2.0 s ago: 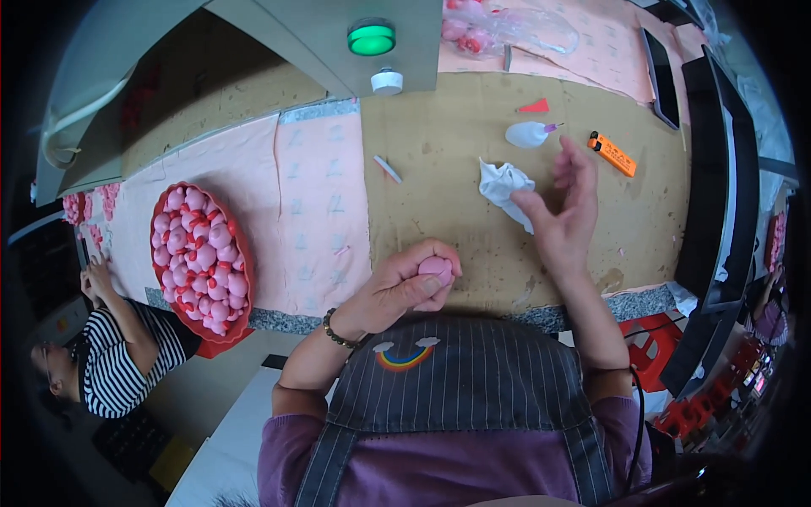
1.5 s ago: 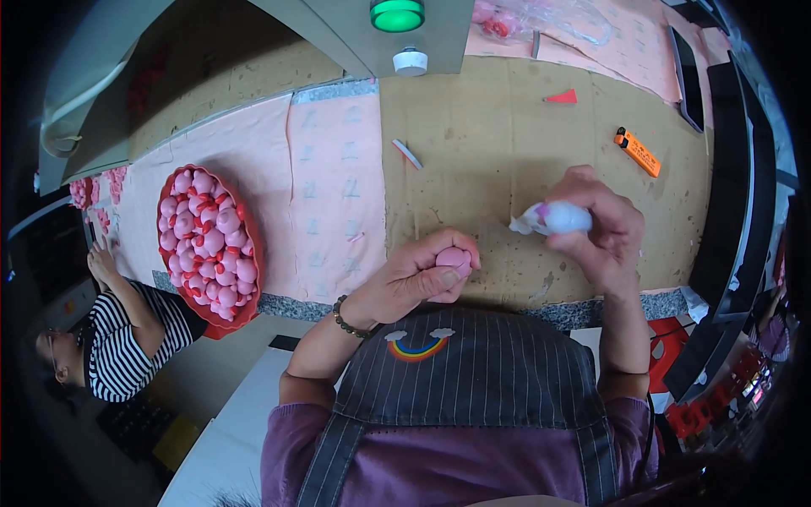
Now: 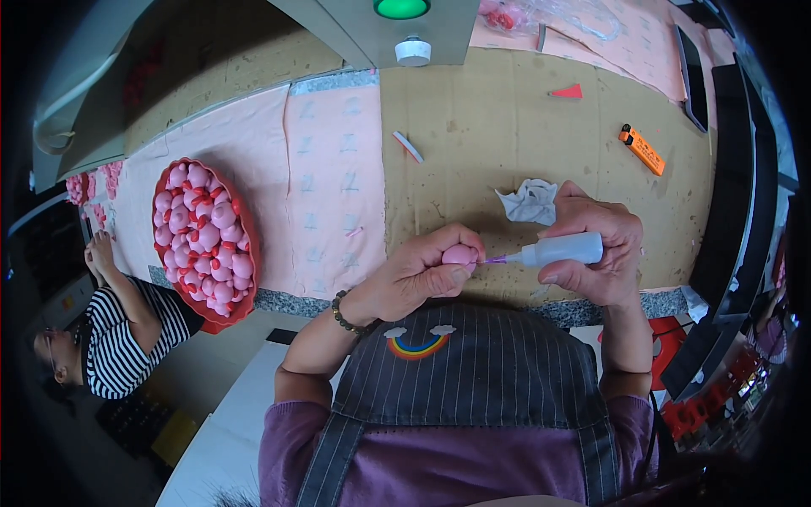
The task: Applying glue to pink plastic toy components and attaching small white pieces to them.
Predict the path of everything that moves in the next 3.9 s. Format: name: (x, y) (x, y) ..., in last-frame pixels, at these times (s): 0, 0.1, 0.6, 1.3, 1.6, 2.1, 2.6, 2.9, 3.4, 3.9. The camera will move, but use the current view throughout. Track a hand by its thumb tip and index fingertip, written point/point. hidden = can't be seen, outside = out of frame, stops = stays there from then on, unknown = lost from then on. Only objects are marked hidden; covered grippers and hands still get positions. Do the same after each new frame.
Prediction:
pink toy figure with red feet: (460, 257) (460, 257) (460, 256) (460, 256) (461, 256) (461, 256) (460, 250) (445, 229) (441, 221) (485, 238)
white glue bottle with purple nozzle: (560, 251) (558, 249) (559, 249) (564, 241) (558, 242) (560, 241) (598, 185) (577, 143) (513, 110) (513, 110)
crumpled white tissue: (530, 203) (530, 203) (530, 203) (530, 203) (530, 203) (530, 203) (530, 203) (530, 203) (517, 205) (469, 198)
left hand: (468, 272)/(479, 257) (470, 271)/(480, 256) (469, 273)/(479, 256) (467, 271)/(480, 255) (469, 272)/(481, 254) (467, 274)/(481, 256) (473, 277)/(477, 204) (467, 260)/(459, 196) (441, 233)/(446, 179) (481, 255)/(488, 223)
right hand: (539, 283)/(550, 246) (539, 282)/(550, 245) (537, 282)/(548, 244) (543, 280)/(552, 236) (538, 280)/(549, 239) (540, 280)/(550, 237) (578, 208)/(583, 174) (582, 158)/(589, 144) (535, 198)/(531, 186) (478, 198)/(482, 190)

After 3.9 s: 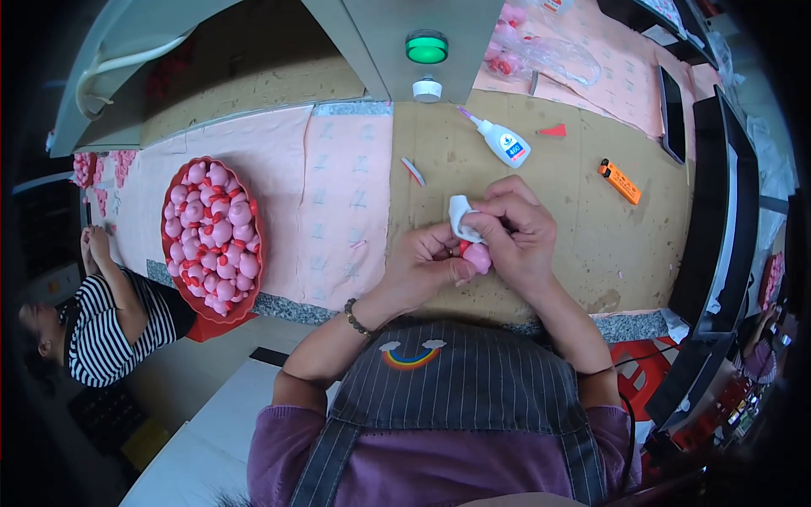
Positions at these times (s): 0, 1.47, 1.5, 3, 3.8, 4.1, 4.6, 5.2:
crumpled white tissue: (464, 218) (487, 282) stops
left hand: (471, 270)/(479, 243) (460, 253)/(475, 221) (461, 255)/(476, 224) (477, 269)/(491, 237) (477, 269)/(492, 237) (477, 270)/(492, 237) (478, 270)/(493, 236) (475, 258)/(484, 223)
right hand: (471, 220)/(475, 213) (512, 249)/(504, 238) (502, 251)/(497, 241) (500, 264)/(488, 254) (498, 267)/(486, 255) (498, 267)/(486, 255) (497, 265)/(485, 254) (499, 249)/(494, 240)

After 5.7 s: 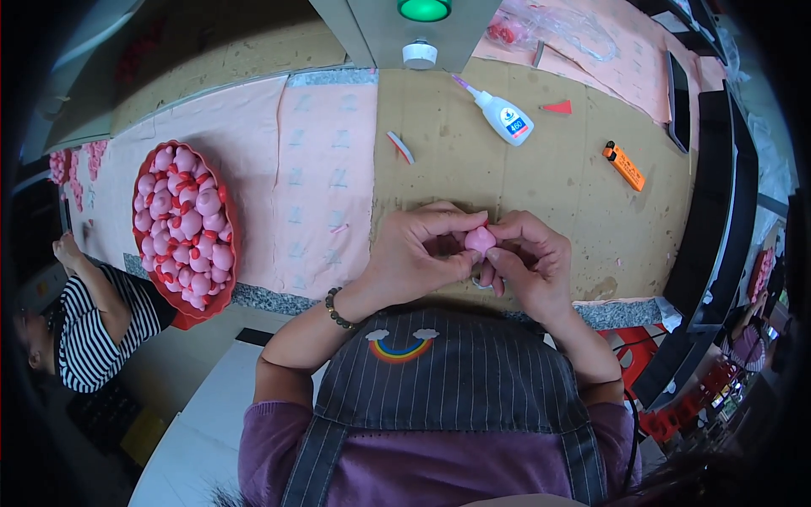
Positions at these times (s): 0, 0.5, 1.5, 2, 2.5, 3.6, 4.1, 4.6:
right hand: (492, 251)/(485, 237) (498, 243)/(491, 235) (498, 251)/(489, 242) (493, 248)/(485, 245) (494, 247)/(488, 244) (496, 246)/(488, 246) (492, 249)/(487, 228) (499, 238)/(489, 220)

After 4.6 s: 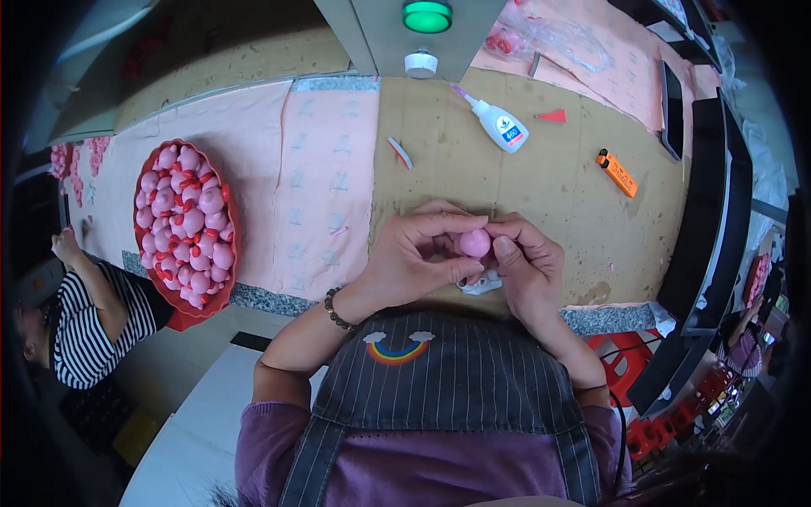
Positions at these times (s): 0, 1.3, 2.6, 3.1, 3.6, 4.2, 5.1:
pink toy figure with red feet: (474, 242) (464, 248) (478, 277) (434, 226) (441, 228) (514, 192) hidden
crumpled white tissue: (482, 283) (504, 252) (508, 201) (503, 221) (473, 209) (487, 264) (487, 264)
left hand: (471, 263)/(487, 224) (471, 255)/(466, 187) (485, 276)/(501, 213) (445, 219)/(431, 207) (446, 229)/(438, 215) (498, 218)/(495, 176) (280, 13)/(283, 13)
right hand: (494, 242)/(485, 225) (504, 230)/(506, 216) (502, 185)/(493, 168) (508, 208)/(505, 190) (471, 208)/(465, 195) (503, 208)/(513, 170) (466, 256)/(465, 256)

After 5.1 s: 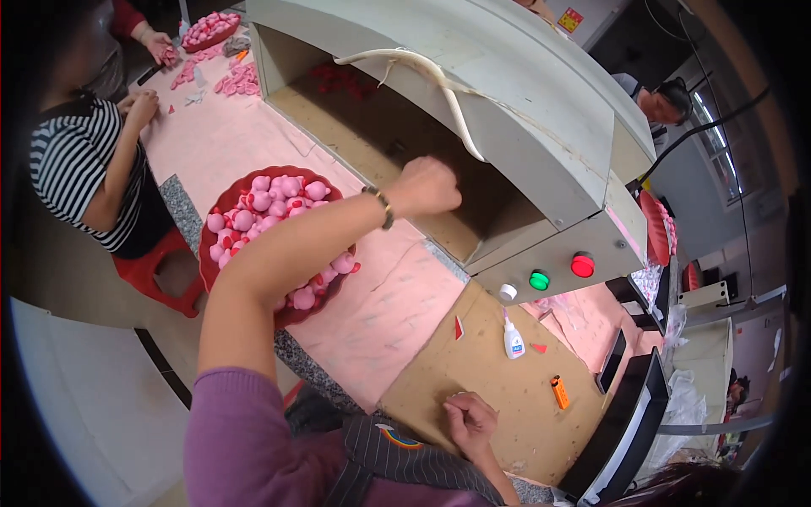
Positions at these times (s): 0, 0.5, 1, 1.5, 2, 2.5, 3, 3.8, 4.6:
pink toy figure with red feet: hidden hidden (482, 358) (503, 371) (499, 377) (496, 377) (490, 380) (497, 388) (493, 389)
left hand: (447, 185)/(444, 184) (457, 148)/(456, 135) (477, 360)/(487, 343) (501, 366)/(510, 357) (494, 362)/(499, 366) (492, 361)/(499, 365) (487, 391)/(497, 372) (487, 387)/(489, 380) (486, 383)/(487, 377)
right hand: (448, 405)/(449, 405) (442, 402)/(443, 402) (487, 384)/(497, 369) (491, 385)/(512, 369) (485, 386)/(507, 370) (481, 387)/(504, 368) (485, 386)/(504, 371) (483, 399)/(505, 373) (482, 395)/(501, 378)

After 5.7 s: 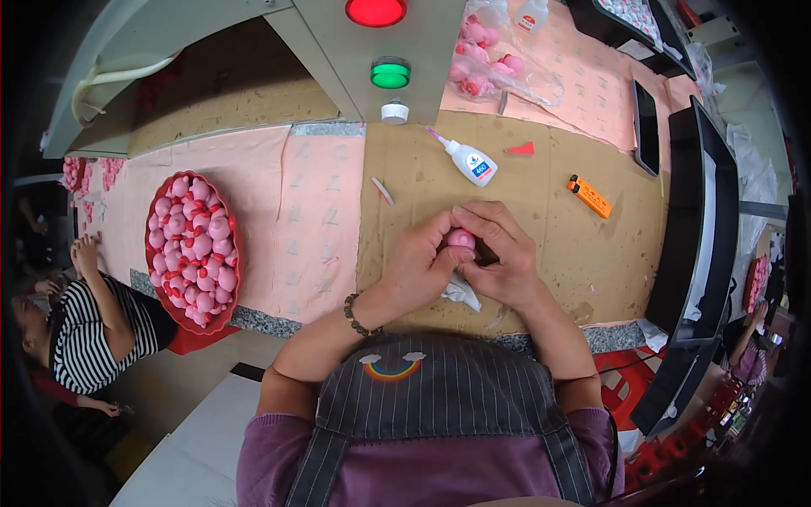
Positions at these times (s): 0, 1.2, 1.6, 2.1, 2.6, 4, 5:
pink toy figure with red feet: (460, 241) (471, 239) (465, 245) (464, 255) (452, 245) (437, 235) (460, 283)
white glue bottle with purple nozzle: (473, 162) (473, 162) (473, 162) (473, 162) (473, 162) (475, 170) (532, 230)
left hand: (463, 246)/(472, 226) (466, 251)/(481, 223) (475, 273)/(480, 233) (471, 270)/(471, 246) (465, 261)/(456, 237) (450, 252)/(440, 226) (469, 303)/(462, 282)
right hand: (459, 250)/(459, 214) (450, 269)/(462, 215) (466, 257)/(460, 208) (468, 262)/(454, 218) (496, 204)/(504, 171) (481, 182)/(486, 160) (528, 231)/(521, 226)

